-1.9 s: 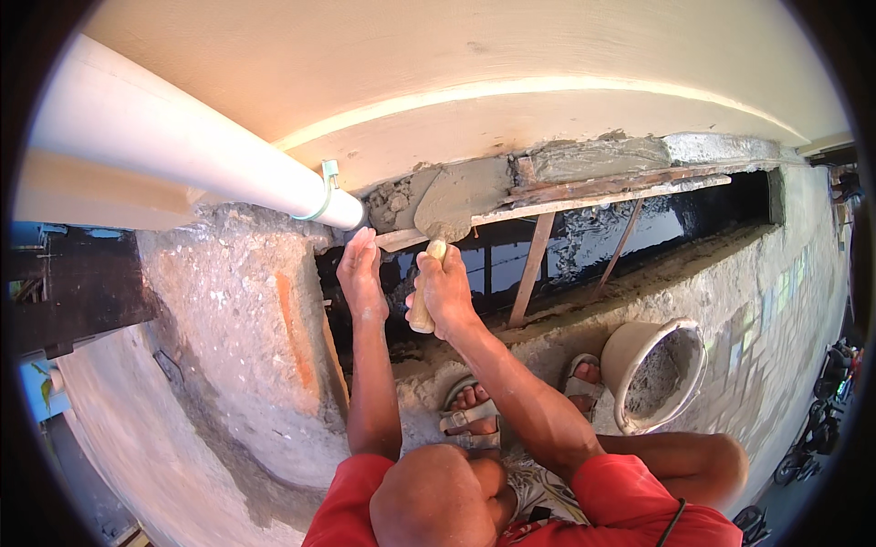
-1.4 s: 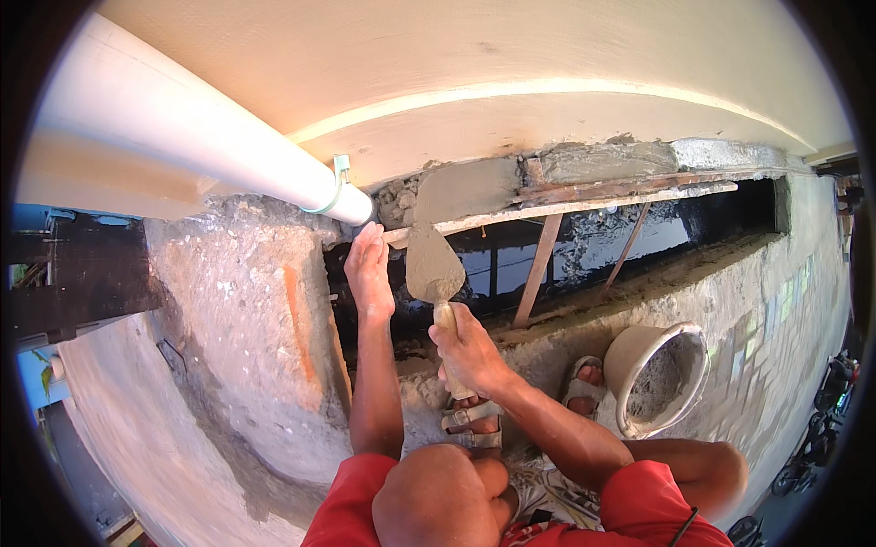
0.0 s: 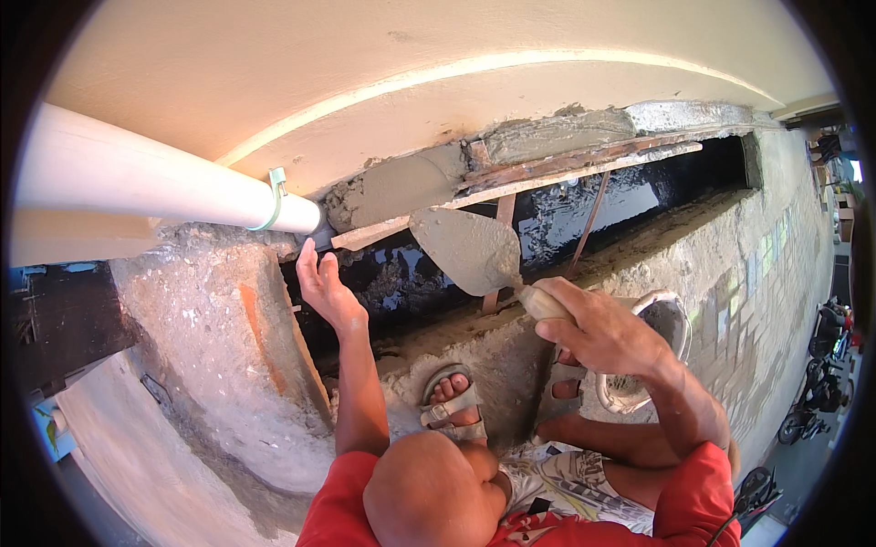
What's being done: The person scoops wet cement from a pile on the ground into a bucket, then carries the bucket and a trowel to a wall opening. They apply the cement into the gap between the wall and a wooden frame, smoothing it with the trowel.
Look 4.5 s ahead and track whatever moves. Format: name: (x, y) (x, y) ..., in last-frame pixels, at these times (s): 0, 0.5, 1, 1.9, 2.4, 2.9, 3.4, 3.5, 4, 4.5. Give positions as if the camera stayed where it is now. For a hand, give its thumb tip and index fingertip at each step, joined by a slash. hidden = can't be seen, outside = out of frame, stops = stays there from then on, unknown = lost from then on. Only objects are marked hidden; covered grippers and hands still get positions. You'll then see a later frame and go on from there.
cement trowel with wooden handle: (486, 263) (718, 374) (638, 387) (669, 381) (491, 246) (422, 180) (423, 175) (444, 176) (420, 218) (388, 216)
left hand: (331, 253)/(315, 238) (592, 319)/(593, 286) (636, 312)/(630, 308) (597, 294)/(602, 279) (349, 265)/(348, 234) (332, 231)/(333, 212) (336, 224)/(335, 211) (335, 224)/(335, 212) (320, 217)/(334, 203) (318, 219)/(334, 202)
right hand: (550, 328)/(550, 299) (733, 413)/(738, 391) (646, 402)/(646, 396) (679, 424)/(685, 406) (566, 253)/(547, 224) (437, 163)/(463, 173) (481, 160)/(482, 158) (506, 183)/(506, 176) (452, 232)/(457, 247) (417, 234)/(433, 241)

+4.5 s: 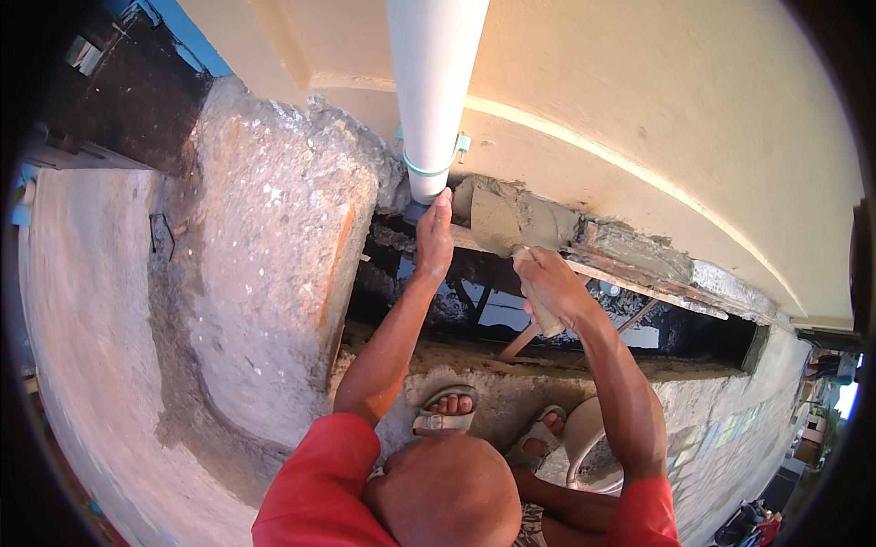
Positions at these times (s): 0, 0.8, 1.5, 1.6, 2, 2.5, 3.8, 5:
cement trowel with wooden handle: (504, 235) (500, 234) (494, 248) (498, 258) (505, 263) (549, 251) (490, 264) (491, 245)
left hand: (438, 197)/(445, 191) (427, 200)/(442, 202) (425, 202)/(440, 198) (426, 204)/(439, 198) (426, 199)/(439, 199) (423, 203)/(438, 200) (433, 205)/(440, 193) (419, 209)/(433, 195)
right hand: (521, 264)/(524, 276) (525, 257)/(530, 273) (515, 277)/(525, 283) (523, 290)/(531, 296) (511, 289)/(508, 302) (565, 310)/(571, 278) (496, 297)/(506, 298) (492, 288)/(506, 277)

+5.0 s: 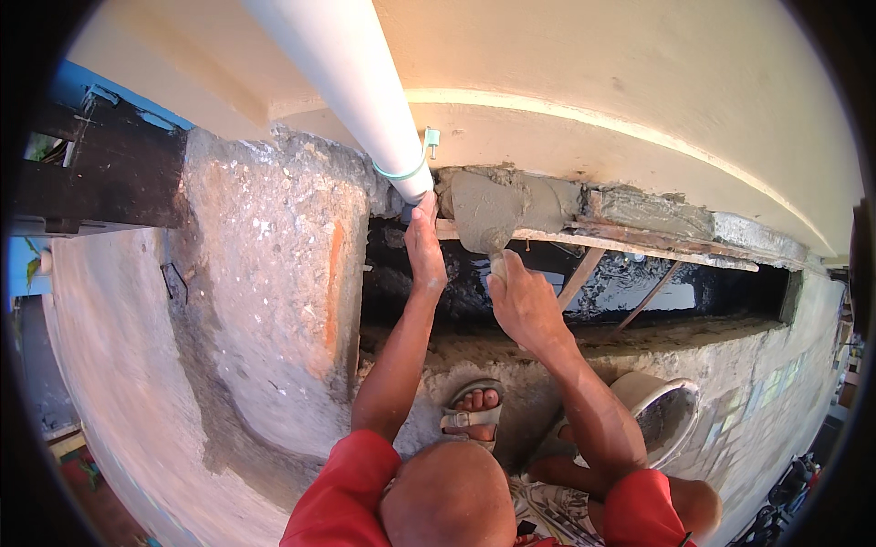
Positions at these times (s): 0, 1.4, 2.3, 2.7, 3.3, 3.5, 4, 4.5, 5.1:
cement trowel with wooden handle: (489, 234) (507, 246) (552, 242) (546, 253) (543, 306) (498, 277) (510, 268) (549, 263) (559, 256)
right hand: (496, 279)/(510, 264) (510, 292)/(527, 273) (548, 278)/(556, 279) (536, 281)/(543, 287) (536, 343)/(544, 337) (505, 321)/(509, 313) (528, 298)/(522, 307) (579, 288)/(563, 293) (583, 279)/(557, 275)

